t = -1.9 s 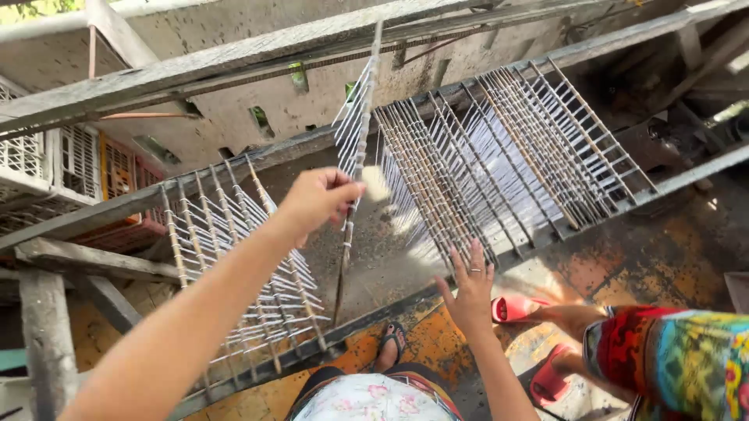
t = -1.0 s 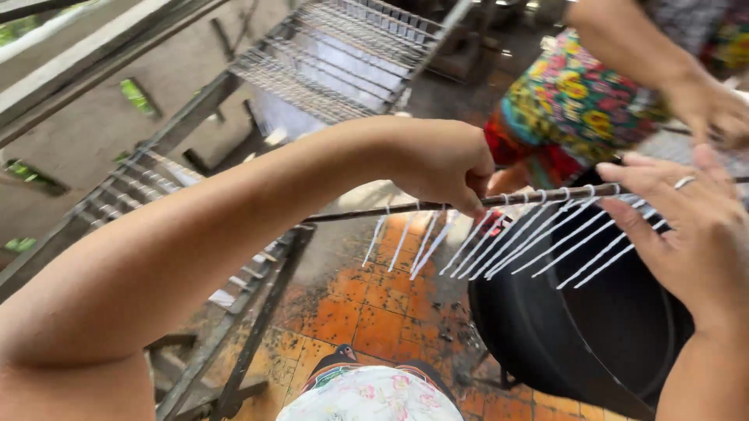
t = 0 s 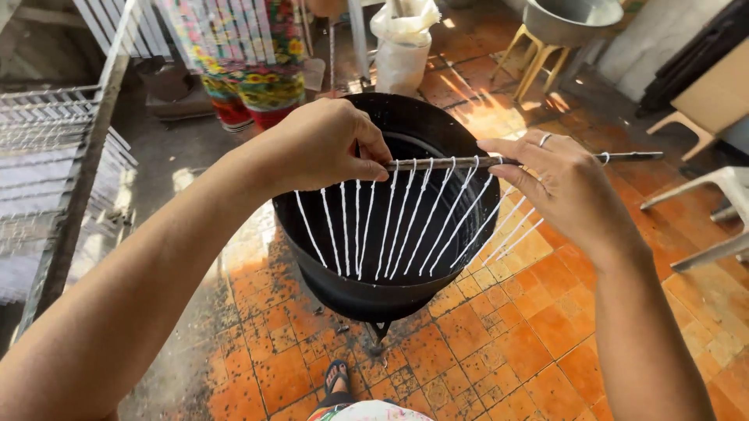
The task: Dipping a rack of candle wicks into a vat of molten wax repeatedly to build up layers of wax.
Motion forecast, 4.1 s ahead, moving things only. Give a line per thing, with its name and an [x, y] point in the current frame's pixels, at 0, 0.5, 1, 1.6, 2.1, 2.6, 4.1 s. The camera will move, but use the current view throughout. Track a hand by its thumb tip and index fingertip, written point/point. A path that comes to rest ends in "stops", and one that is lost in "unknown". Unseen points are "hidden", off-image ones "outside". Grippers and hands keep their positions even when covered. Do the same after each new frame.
wooden rod with hanging white wicks: [431, 164] [435, 125] [434, 115] [382, 139] [370, 219] [369, 230] [387, 135]
left hand: [385, 178]/[390, 168] [413, 130]/[410, 126] [429, 121]/[423, 119] [379, 142]/[377, 140] [365, 223]/[363, 223] [365, 234]/[365, 234] [387, 141]/[386, 137]
right hand: [495, 176]/[486, 147] [498, 141]/[489, 111] [479, 115]/[465, 94] [427, 137]/[423, 116] [410, 220]/[405, 210] [405, 235]/[399, 226] [428, 131]/[421, 125]

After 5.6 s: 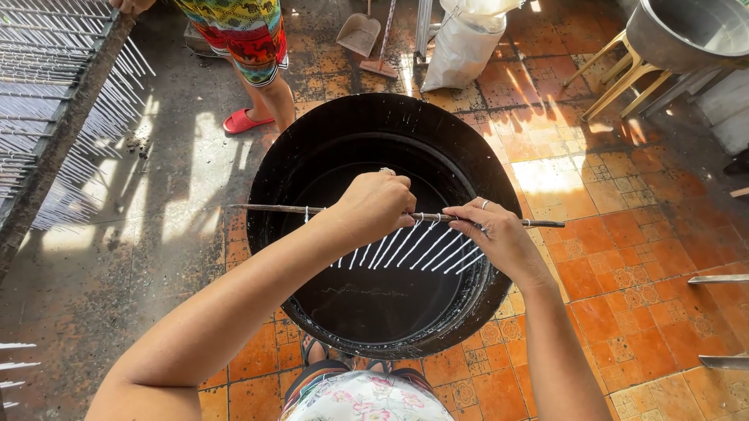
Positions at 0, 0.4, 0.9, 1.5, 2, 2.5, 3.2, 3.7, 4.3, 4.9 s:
wooden rod with hanging white wicks: [400, 215] [400, 212] [397, 205] [374, 204] [368, 238] [367, 243] [364, 226] [387, 200] [398, 205] [403, 215]
left hand: [409, 222]/[408, 211] [411, 219]/[410, 209] [407, 211]/[408, 206] [376, 206]/[370, 206] [368, 243]/[368, 240] [363, 246]/[371, 243] [379, 233]/[377, 227] [406, 208]/[401, 202] [419, 213]/[417, 201] [426, 221]/[421, 210]
right hand: [451, 221]/[443, 213] [456, 224]/[441, 207] [438, 218]/[430, 195] [411, 264]/[408, 249] [396, 283]/[392, 270] [398, 283]/[394, 272] [442, 231]/[440, 215] [450, 208]/[444, 197] [466, 212]/[457, 203] [468, 222]/[459, 211]

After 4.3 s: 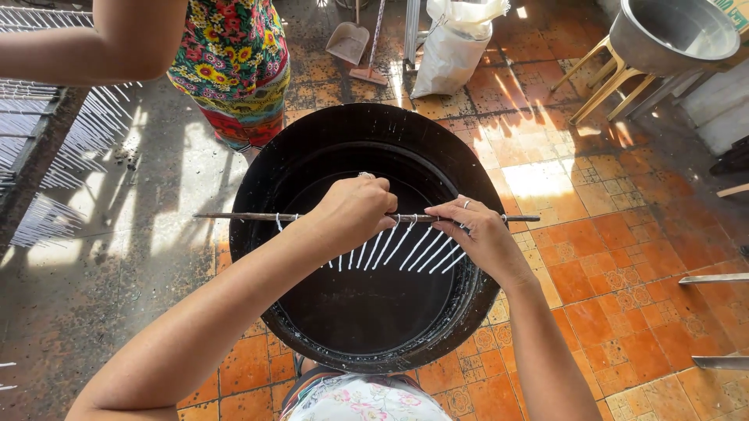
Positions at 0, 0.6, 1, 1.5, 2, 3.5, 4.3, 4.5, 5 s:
wooden rod with hanging white wicks: [369, 218] [374, 228] [383, 236] [365, 210] [356, 232] [358, 196] [371, 196] [377, 201] [378, 216]
left hand: [390, 225]/[389, 212] [398, 233]/[392, 222] [394, 241]/[392, 232] [369, 216]/[368, 208] [352, 232]/[350, 234] [362, 202]/[357, 194] [389, 199]/[383, 194] [385, 201]/[382, 188] [380, 220]/[378, 216]
right hand: [437, 224]/[427, 214] [438, 233]/[429, 222] [445, 239]/[433, 230] [420, 243]/[415, 220] [397, 287]/[398, 279] [422, 215]/[419, 203] [428, 206]/[409, 189] [435, 208]/[414, 192] [430, 224]/[412, 208]

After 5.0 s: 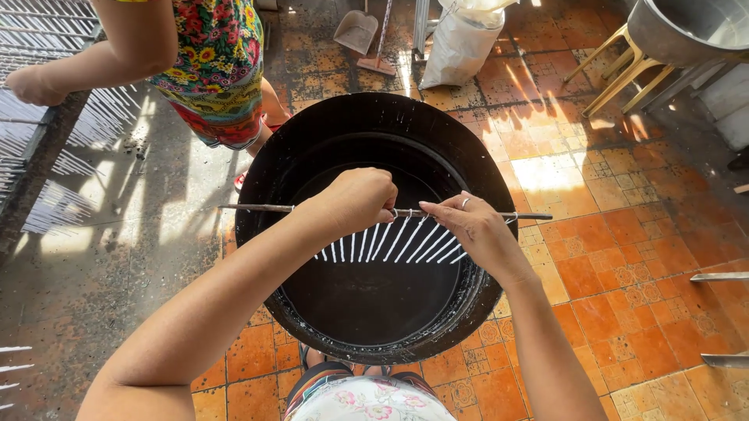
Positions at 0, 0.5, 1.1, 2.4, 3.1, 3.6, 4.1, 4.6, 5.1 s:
wooden rod with hanging white wicks: [387, 212] [364, 196] [353, 249] [354, 188] [369, 211] [382, 224] [395, 229] [392, 226] [369, 198]
left hand: [390, 216]/[387, 212] [365, 201]/[362, 196] [349, 251]/[351, 250] [356, 193]/[352, 187] [376, 216]/[371, 208] [399, 230]/[393, 223] [428, 236]/[425, 226] [404, 234]/[403, 224] [379, 205]/[379, 198]
right hand: [442, 221]/[424, 204] [419, 250]/[413, 229] [392, 278]/[385, 266] [420, 223]/[417, 200] [431, 222]/[424, 208] [458, 236]/[428, 223] [467, 239]/[441, 224] [456, 236]/[432, 222] [429, 238]/[424, 211]

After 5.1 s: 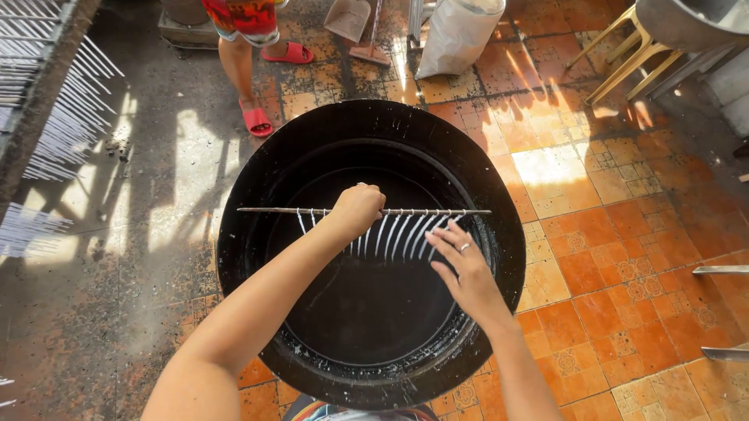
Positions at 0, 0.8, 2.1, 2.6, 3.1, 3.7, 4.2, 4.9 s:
wooden rod with hanging white wicks: [365, 210] [358, 255] [358, 222] [384, 240] [384, 254] [397, 261] [398, 272] [391, 277]
left hand: [376, 218]/[376, 210] [349, 261]/[361, 258] [374, 225]/[372, 221] [402, 240]/[400, 239] [411, 255]/[407, 252] [396, 266]/[393, 251] [323, 280]/[324, 260] [405, 284]/[406, 269]
right hand: [432, 263]/[426, 234] [392, 306]/[384, 289] [419, 236]/[410, 216] [447, 250]/[433, 237] [465, 265]/[446, 247] [470, 269]/[447, 253] [469, 273]/[446, 263] [457, 282]/[436, 269]

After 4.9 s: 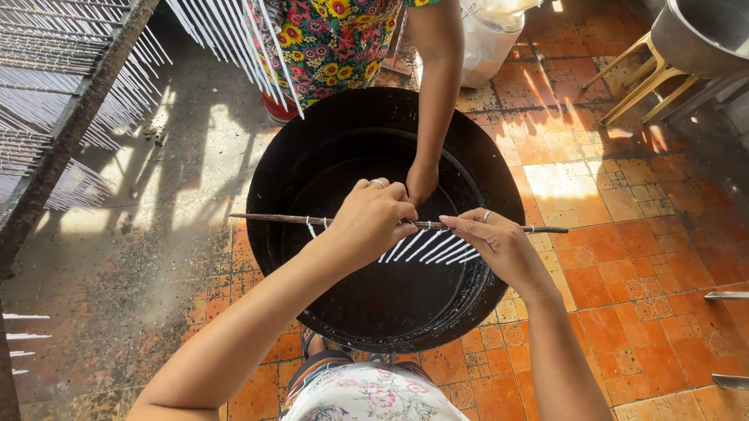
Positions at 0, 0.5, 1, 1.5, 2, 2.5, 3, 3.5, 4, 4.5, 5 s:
wooden rod with hanging white wicks: [400, 225] [388, 247] [376, 278] [376, 276] [365, 207] [363, 238] [363, 248] [362, 211] [367, 184] [374, 192] [376, 197]
left hand: [412, 234]/[413, 221] [399, 255]/[401, 246] [387, 286]/[384, 283] [386, 283]/[383, 278] [379, 212]/[375, 208] [367, 241]/[366, 238] [360, 252]/[369, 247] [374, 215]/[371, 210] [386, 189]/[388, 182] [395, 194]/[397, 188] [398, 203]/[389, 200]
right hand: [458, 229]/[441, 218] [442, 253]/[423, 244] [438, 283]/[433, 264] [426, 295]/[426, 281] [421, 283]/[419, 267] [401, 287]/[397, 274] [399, 290]/[395, 279] [441, 236]/[438, 227] [438, 192]/[433, 175] [466, 197]/[466, 175] [530, 211]/[525, 192]

